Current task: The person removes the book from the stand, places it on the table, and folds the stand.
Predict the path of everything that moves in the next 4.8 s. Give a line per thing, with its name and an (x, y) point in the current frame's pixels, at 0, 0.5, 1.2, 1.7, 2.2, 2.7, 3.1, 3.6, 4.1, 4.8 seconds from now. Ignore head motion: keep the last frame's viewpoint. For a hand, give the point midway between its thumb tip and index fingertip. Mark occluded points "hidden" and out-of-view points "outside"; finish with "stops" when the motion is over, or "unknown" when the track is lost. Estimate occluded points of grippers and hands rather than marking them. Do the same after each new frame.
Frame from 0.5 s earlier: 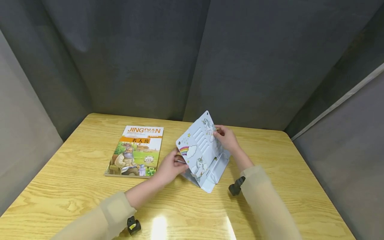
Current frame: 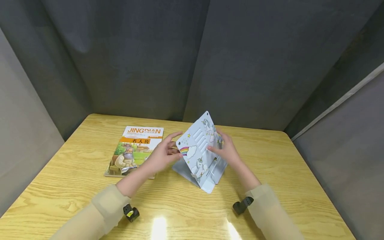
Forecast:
light blue unicorn book stand: (202, 151) (201, 151) (199, 151) (197, 150) (196, 150) (194, 150) (192, 150) (192, 149) (193, 149) (200, 148)
left hand: (189, 143) (190, 143) (189, 145) (187, 146) (187, 148) (187, 150) (187, 151) (187, 150) (188, 150) (202, 144)
right hand: (218, 138) (210, 147) (208, 147) (206, 147) (203, 146) (202, 146) (200, 146) (201, 146) (206, 153) (208, 162)

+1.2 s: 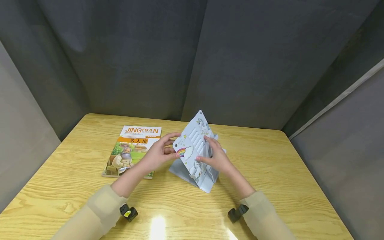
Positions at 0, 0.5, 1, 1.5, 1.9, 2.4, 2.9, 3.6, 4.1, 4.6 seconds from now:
light blue unicorn book stand: (197, 151) (195, 150) (194, 150) (191, 149) (190, 149) (190, 149) (191, 149) (198, 148) (203, 149) (206, 149)
left hand: (187, 144) (185, 146) (185, 148) (185, 150) (185, 151) (185, 150) (185, 150) (200, 144) (206, 142) (200, 140)
right hand: (206, 147) (204, 146) (201, 146) (200, 146) (198, 145) (199, 146) (204, 152) (206, 162) (209, 160) (214, 158)

